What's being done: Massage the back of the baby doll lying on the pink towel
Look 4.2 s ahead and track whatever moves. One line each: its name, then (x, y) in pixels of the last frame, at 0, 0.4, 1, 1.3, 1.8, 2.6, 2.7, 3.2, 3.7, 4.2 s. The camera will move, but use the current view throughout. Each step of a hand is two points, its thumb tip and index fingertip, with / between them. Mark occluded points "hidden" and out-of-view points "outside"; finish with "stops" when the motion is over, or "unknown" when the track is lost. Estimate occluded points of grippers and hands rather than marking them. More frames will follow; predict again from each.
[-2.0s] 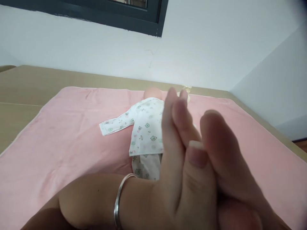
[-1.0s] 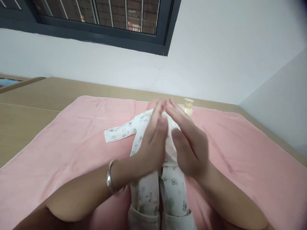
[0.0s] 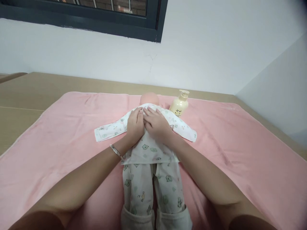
left hand: (140, 111)/(145, 109) (142, 115)/(144, 109) (146, 114)/(142, 109) (148, 117)/(144, 110) (150, 118)/(144, 112) (148, 119)/(147, 115) (149, 122)/(148, 117) (147, 114)/(144, 111) (148, 119)/(146, 114) (149, 120)/(147, 114)
right hand: (146, 121)/(141, 113) (148, 122)/(149, 111) (151, 119)/(153, 113) (153, 114)/(158, 109) (154, 112)/(156, 111) (152, 114)/(153, 111) (153, 114)/(153, 113) (153, 116)/(153, 115) (154, 115)/(154, 114) (156, 116)/(155, 120)

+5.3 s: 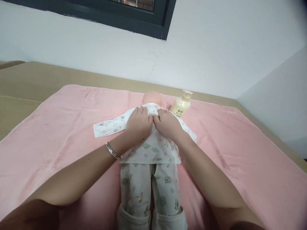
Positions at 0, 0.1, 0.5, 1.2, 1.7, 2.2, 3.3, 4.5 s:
left hand: (150, 116)/(148, 113) (152, 119)/(150, 115) (147, 113)/(146, 112) (150, 117)/(148, 110) (147, 113)/(146, 109) (148, 114)/(146, 112) (144, 111)/(147, 109) (143, 113)/(145, 108)
right hand: (155, 115)/(155, 116) (156, 113)/(156, 114) (153, 118)/(152, 113) (153, 116)/(155, 106) (151, 118)/(154, 110) (152, 119)/(156, 112) (150, 119)/(154, 111) (151, 116)/(151, 106)

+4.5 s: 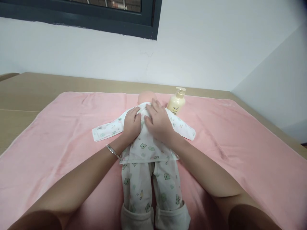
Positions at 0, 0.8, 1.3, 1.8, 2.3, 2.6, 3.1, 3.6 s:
left hand: (139, 114)/(141, 108) (139, 116)/(142, 111) (139, 115)/(141, 110) (145, 96)/(149, 96) (161, 74)/(176, 80) (168, 75)/(183, 81) (160, 87)/(171, 88) (148, 91)/(158, 91)
right hand: (147, 116)/(146, 106) (144, 119)/(142, 112) (143, 115)/(141, 114) (180, 87)/(177, 79) (181, 83)/(185, 73) (174, 84)/(179, 74) (169, 88)/(170, 88) (169, 92)/(170, 88)

